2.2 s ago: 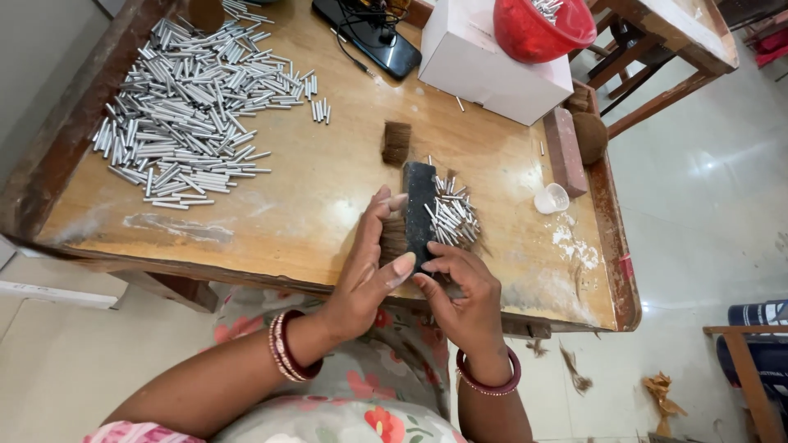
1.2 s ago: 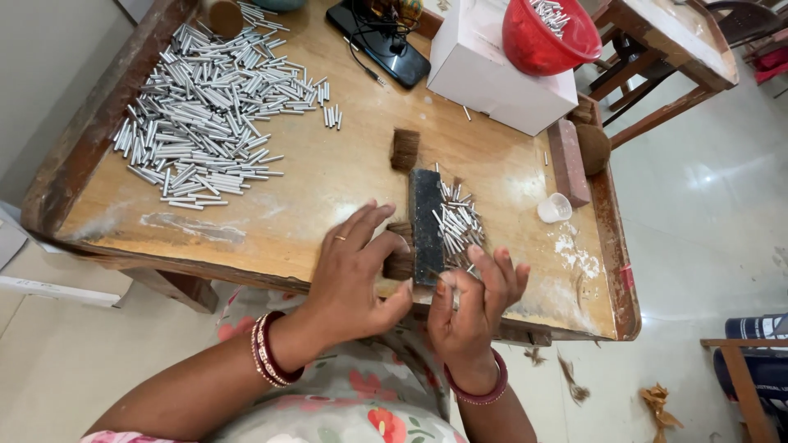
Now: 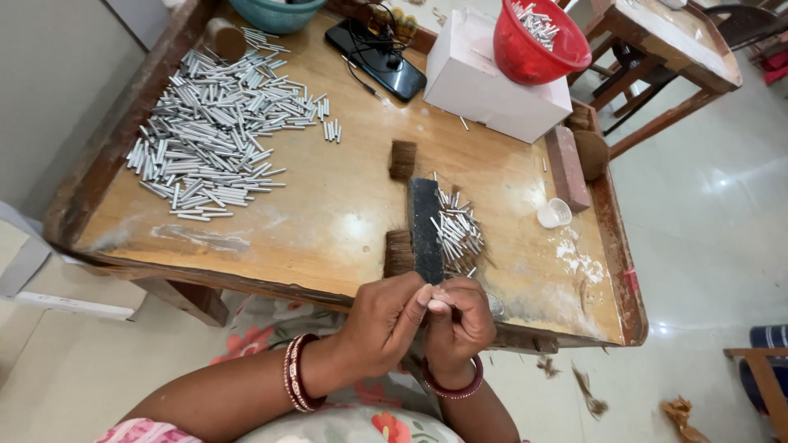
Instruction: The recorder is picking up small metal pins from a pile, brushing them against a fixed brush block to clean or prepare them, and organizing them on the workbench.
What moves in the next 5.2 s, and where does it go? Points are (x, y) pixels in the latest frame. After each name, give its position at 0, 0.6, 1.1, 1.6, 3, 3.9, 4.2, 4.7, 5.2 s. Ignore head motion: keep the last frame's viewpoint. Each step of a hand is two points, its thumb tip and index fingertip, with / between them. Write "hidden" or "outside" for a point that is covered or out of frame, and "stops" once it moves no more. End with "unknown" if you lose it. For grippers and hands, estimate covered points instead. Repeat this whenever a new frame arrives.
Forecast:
small silver metal tube: hidden hidden (442, 280) (453, 299) (446, 300) hidden hidden hidden hidden
left hand: (427, 292)/(417, 303) (262, 149)/(262, 142) (442, 275)/(443, 273) (437, 284)/(441, 286) (434, 299)/(437, 293) (364, 238)/(349, 195) (384, 281)/(384, 250) (387, 287)/(385, 270) (428, 292)/(419, 296)
right hand: (433, 296)/(440, 294) (472, 297)/(474, 293) (464, 302)/(460, 297) (466, 311)/(472, 305) (455, 304)/(461, 302) (410, 273)/(414, 262) (398, 274)/(401, 269) (420, 276)/(423, 273) (430, 301)/(440, 287)

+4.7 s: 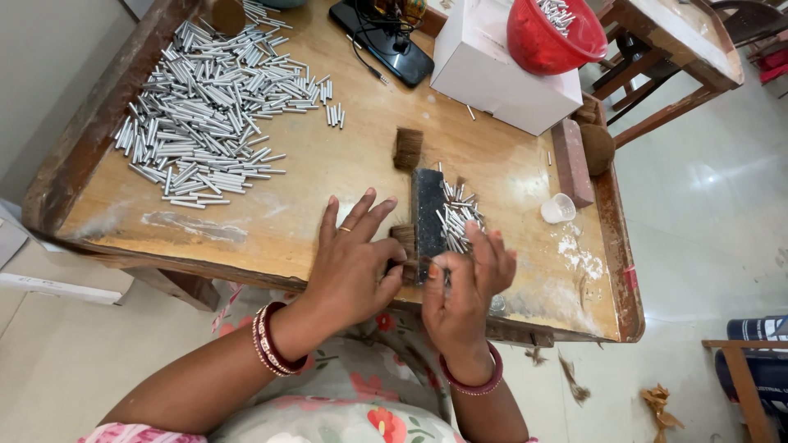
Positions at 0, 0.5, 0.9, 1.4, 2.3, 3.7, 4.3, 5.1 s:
left hand: (398, 275)/(396, 258) (444, 282)/(433, 286) (439, 279)/(427, 278) (273, 102)/(267, 87) (451, 274)/(452, 279) (452, 296)/(453, 300) (411, 275)/(417, 199) (394, 279)/(397, 251)
right hand: (432, 265)/(435, 261) (443, 291)/(453, 277) (456, 290)/(458, 289) (489, 290)/(489, 283) (480, 300)/(490, 299) (463, 303)/(472, 304) (445, 273)/(457, 255) (410, 268)/(413, 262)

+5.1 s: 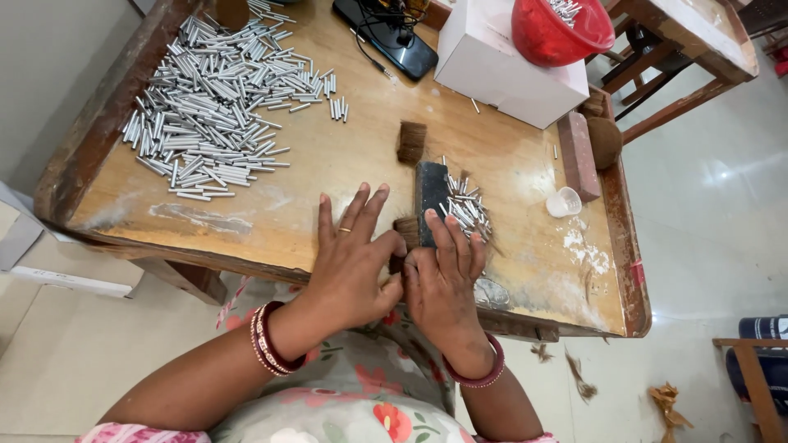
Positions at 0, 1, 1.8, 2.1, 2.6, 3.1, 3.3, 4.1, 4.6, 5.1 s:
small silver metal tube: hidden hidden hidden hidden (468, 273) (472, 289) (467, 288) (469, 301) hidden hidden
left hand: (393, 275)/(396, 246) (445, 290)/(432, 294) (259, 115)/(258, 112) (367, 157)/(367, 150) (453, 261)/(456, 265) (456, 278)/(459, 279) (454, 284)/(456, 280) (454, 294)/(459, 290) (423, 279)/(427, 216) (398, 244)/(378, 185)
right hand: (409, 264)/(412, 258) (441, 293)/(450, 285) (482, 279)/(483, 275) (479, 280)/(479, 278) (491, 287)/(484, 282) (481, 295)/(498, 293) (463, 306)/(490, 292) (468, 300)/(481, 299) (477, 262)/(491, 243) (427, 273)/(440, 265)

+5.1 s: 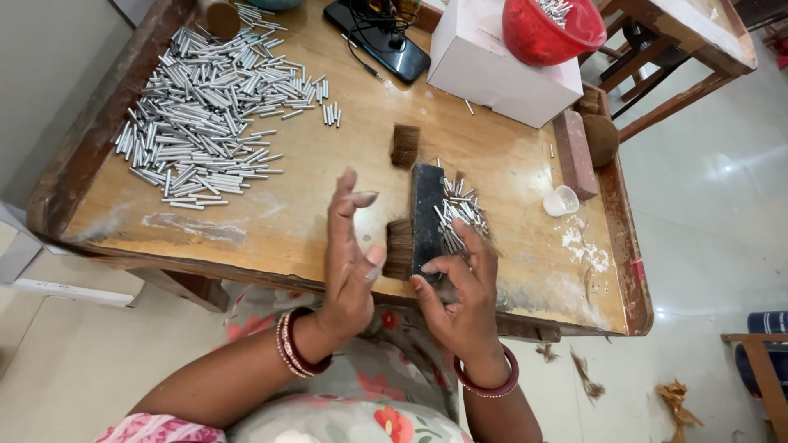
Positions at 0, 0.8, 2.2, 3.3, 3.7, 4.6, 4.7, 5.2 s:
small silver metal tube: hidden hidden hidden (457, 281) (458, 291) (457, 305) (455, 306) (452, 310)
left hand: (383, 248)/(363, 189) (390, 273)/(389, 263) (429, 285)/(415, 294) (443, 268)/(448, 270) (442, 277)/(446, 280) (442, 299)/(443, 299) (444, 300)/(446, 306) (440, 306)/(438, 309)
right hand: (416, 276)/(428, 268) (421, 267)/(425, 263) (426, 289)/(434, 283) (475, 299)/(471, 293) (472, 302)/(479, 297) (458, 308)/(473, 304) (460, 303)/(468, 304) (458, 309)/(468, 314)

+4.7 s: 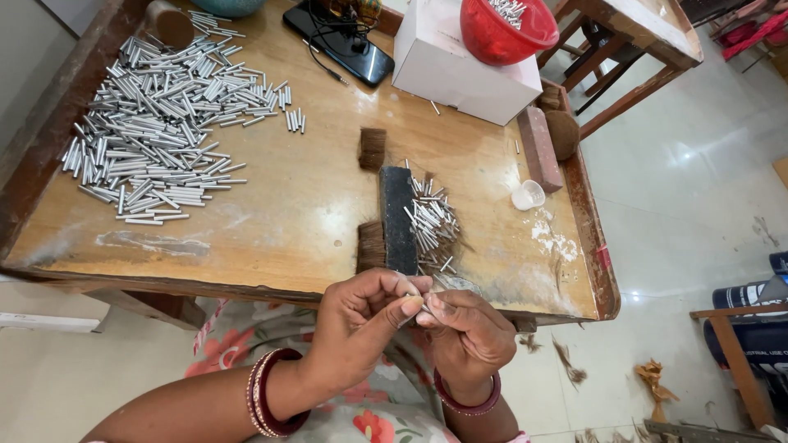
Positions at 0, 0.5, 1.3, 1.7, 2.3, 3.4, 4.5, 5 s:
small silver metal tube: hidden hidden hidden hidden hidden hidden (403, 214) (430, 286)
left hand: (411, 302)/(414, 307) (408, 308)/(407, 311) (383, 265)/(370, 208) (344, 267)/(342, 228) (358, 277)/(357, 272) (402, 299)/(386, 308) (372, 216)/(386, 204) (416, 275)/(417, 277)
right hand: (430, 303)/(437, 304) (428, 309)/(438, 313) (398, 283)/(407, 271) (370, 271)/(373, 271) (400, 266)/(403, 262) (401, 319)/(407, 286) (441, 294)/(441, 289) (450, 301)/(449, 292)

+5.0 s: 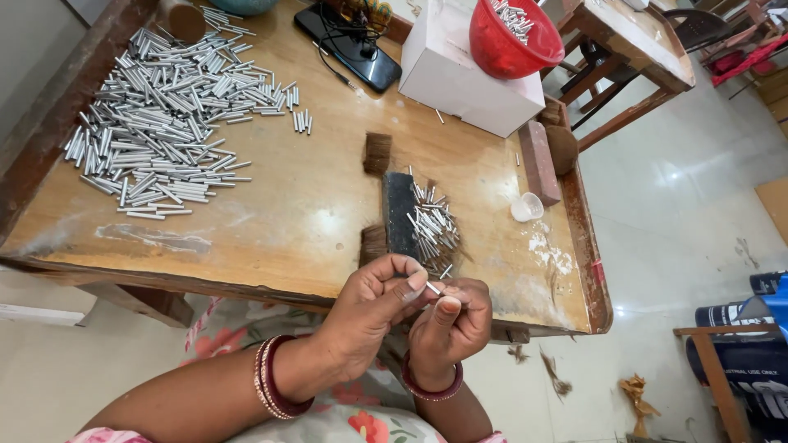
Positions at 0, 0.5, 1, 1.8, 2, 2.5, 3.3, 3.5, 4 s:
small silver metal tube: (432, 288) (430, 295) (437, 305) (426, 302) hidden hidden hidden hidden hidden
left hand: (418, 276)/(419, 279) (416, 293)/(421, 287) (421, 300)/(421, 300) (416, 301)/(417, 303) (384, 248)/(385, 220) (405, 294)/(398, 218) (361, 282)/(359, 261) (359, 282)/(356, 272) (411, 291)/(400, 298)
right hand: (451, 303)/(450, 294) (425, 307)/(453, 294) (436, 309)/(452, 303) (430, 306)/(440, 308) (454, 256)/(460, 249) (408, 280)/(415, 272) (375, 270)/(378, 264) (399, 269)/(400, 266) (414, 295)/(422, 281)

